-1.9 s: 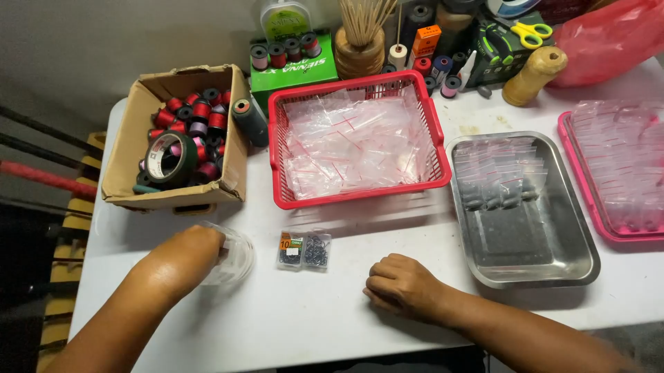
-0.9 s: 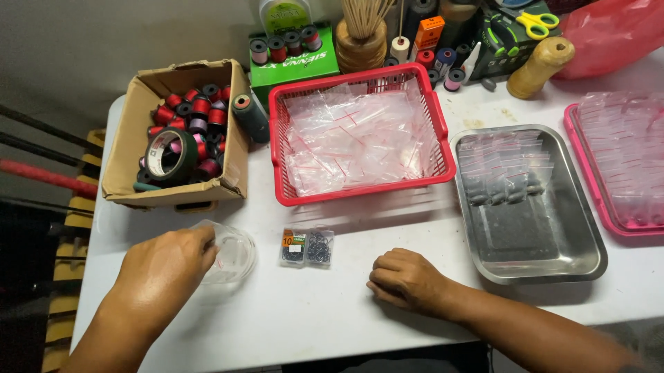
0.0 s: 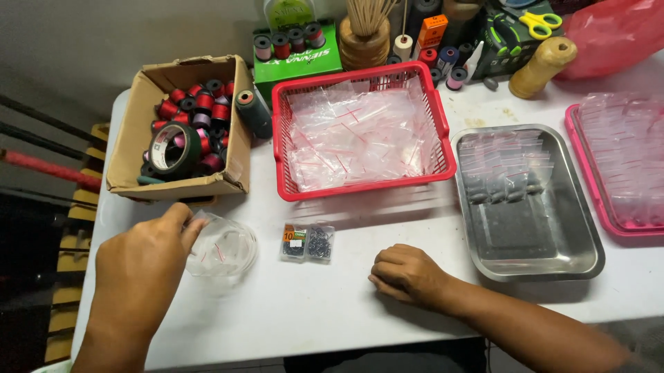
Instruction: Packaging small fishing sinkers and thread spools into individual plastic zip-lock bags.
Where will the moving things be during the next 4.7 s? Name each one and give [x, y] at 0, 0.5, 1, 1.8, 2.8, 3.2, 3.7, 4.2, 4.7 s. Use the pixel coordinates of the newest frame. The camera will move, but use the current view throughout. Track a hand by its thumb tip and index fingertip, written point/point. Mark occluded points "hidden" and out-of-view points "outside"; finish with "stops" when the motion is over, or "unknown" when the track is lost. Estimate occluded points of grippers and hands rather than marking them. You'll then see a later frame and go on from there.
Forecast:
small clear zip-lock bag: [207, 223] [254, 128] [382, 121] [381, 114] [371, 152] [355, 157] [367, 165] [389, 162] [388, 148]
left hand: [203, 224]/[178, 234] [245, 123]/[240, 123] [369, 120]/[371, 115] [348, 111]/[362, 101] [398, 176]/[385, 123] [384, 166]/[378, 131] [388, 176]/[399, 151] [373, 156]/[394, 162] [347, 146]/[352, 124]
right hand: [371, 276]/[380, 278] [381, 256]/[379, 243] [376, 135]/[377, 133] [376, 125]/[381, 131] [376, 140]/[390, 175] [425, 123]/[396, 130] [397, 173]/[372, 186] [396, 169]/[373, 183] [386, 171]/[365, 163]

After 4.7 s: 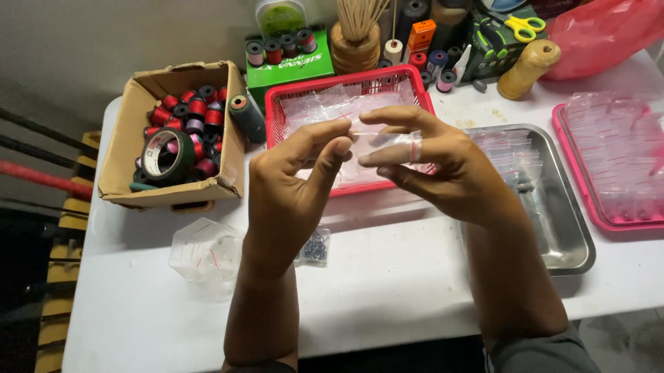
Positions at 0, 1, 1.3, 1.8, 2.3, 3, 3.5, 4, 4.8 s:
small clear zip-lock bag: [386, 148] [387, 154] [384, 160] [389, 147] [312, 140] [327, 136] [345, 136] [359, 143] [359, 144]
gray oval fishing sinker: [479, 86] [479, 86] [479, 86] [479, 86] [479, 86] [467, 89] [455, 91] [387, 134] [363, 145]
left hand: [346, 146]/[350, 125] [394, 164]/[387, 137] [395, 167]/[384, 141] [404, 164]/[390, 135] [348, 144]/[328, 113] [356, 147]/[333, 119] [376, 143]/[351, 117] [390, 147]/[366, 121] [384, 144]/[368, 117]
right hand: [384, 171]/[363, 163] [387, 169]/[363, 199] [378, 183]/[358, 198] [392, 160]/[362, 186] [515, 89]/[504, 89] [491, 93]/[484, 93] [463, 102]/[460, 79] [396, 138]/[390, 123] [378, 146]/[376, 124]

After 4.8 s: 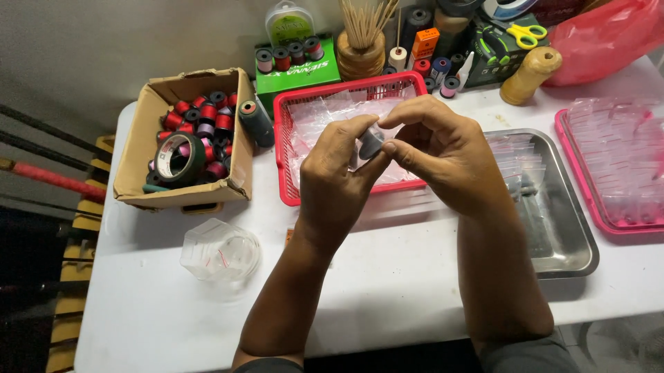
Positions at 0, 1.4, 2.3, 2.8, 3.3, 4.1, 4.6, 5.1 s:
small clear zip-lock bag: [367, 145] [376, 132] [374, 133] [375, 138] [378, 138] [377, 140] stops
left hand: [391, 145]/[376, 119] [368, 132]/[372, 130] [371, 134]/[370, 133] [374, 137]/[373, 136] [376, 139]/[374, 137] [371, 140]/[370, 140] [366, 142]/[364, 145] [364, 143]/[361, 146]
right hand: [386, 146]/[384, 125] [388, 134]/[386, 117] [378, 131]/[384, 129] [375, 137]/[380, 134] [379, 139]/[383, 136] [388, 137]/[395, 136] [382, 140]/[389, 141] [382, 142]/[391, 144]

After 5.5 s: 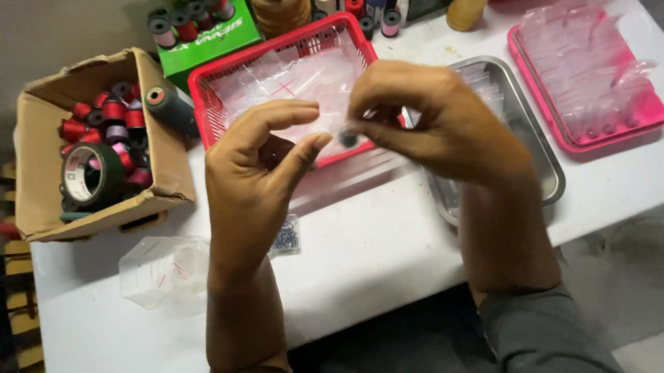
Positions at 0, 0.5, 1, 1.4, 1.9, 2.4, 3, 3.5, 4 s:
small clear zip-lock bag: [347, 128] [505, 113] [494, 121] [491, 127] [479, 90] stops
gray oval fishing sinker: [348, 138] [501, 122] [492, 131] [489, 136] [479, 99] stops
pile of empty zip-lock bags: [290, 91] [290, 91] [290, 91] [290, 91] [290, 91] [290, 91] [290, 91] [303, 106] [292, 122]
left hand: [324, 135]/[315, 116] [268, 132]/[265, 123] [293, 139]/[291, 131] [269, 154]/[269, 146] outside outside [272, 159]/[262, 156] [291, 146]/[294, 125] [271, 110]/[275, 113]
right hand: [348, 128]/[353, 125] [515, 114]/[510, 118] [502, 119]/[498, 116] [499, 142]/[506, 141] [479, 229]/[482, 198] [464, 202]/[477, 195] [425, 147]/[427, 131] [348, 118]/[346, 102] [319, 117]/[311, 86]

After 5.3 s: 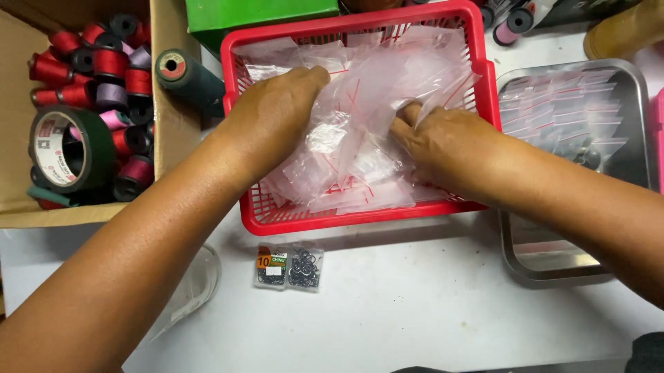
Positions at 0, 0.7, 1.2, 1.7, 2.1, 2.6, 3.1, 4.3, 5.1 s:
stainless steel tray: [576, 171] [576, 171] [576, 171] [576, 171] [576, 171] [588, 182] [566, 289] [561, 297] [604, 218]
pile of empty zip-lock bags: [358, 130] [372, 121] [367, 123] [369, 136] stops
left hand: [300, 109]/[318, 93] [339, 181]/[353, 94] [348, 200]/[334, 163] [378, 204]/[372, 201] [364, 195]/[368, 178] [418, 292]/[435, 274] [498, 371]/[471, 322] [479, 279]/[461, 267] [402, 235]/[401, 204]
right hand: [426, 159]/[409, 135] [412, 136]/[403, 137] [450, 139]/[449, 77] [418, 177]/[415, 155] [476, 317]/[480, 297] [520, 280]/[524, 259] [476, 372]/[481, 346] outside [523, 306]/[548, 313]

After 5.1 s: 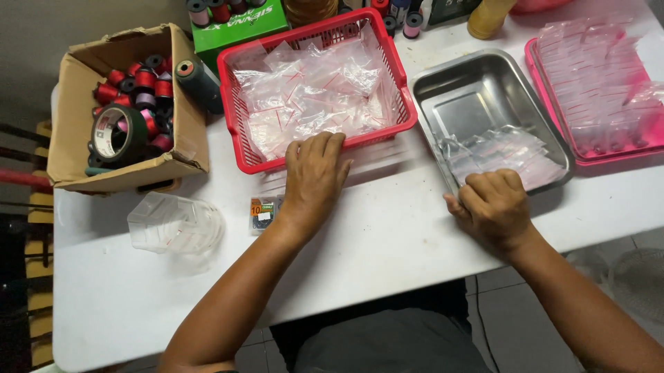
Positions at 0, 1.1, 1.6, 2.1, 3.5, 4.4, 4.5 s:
stainless steel tray: [491, 124] [464, 93] stops
dark green tape roll: [119, 135] [119, 135] [118, 131] [88, 83] [102, 64] stops
small clear zip-lock bag: hidden hidden hidden hidden [244, 50] [320, 105] [323, 109]
left hand: [351, 164]/[342, 135] [210, 183]/[198, 157] [119, 143]/[103, 136] [97, 104]/[90, 94] [235, 43]/[232, 45] [295, 117]/[286, 121] [299, 126]/[290, 131]
right hand: [445, 194]/[470, 201] [416, 185]/[428, 177] [392, 196]/[404, 201] [393, 192]/[403, 197] [395, 193]/[411, 202] [340, 104]/[340, 96] [338, 113]/[338, 104]

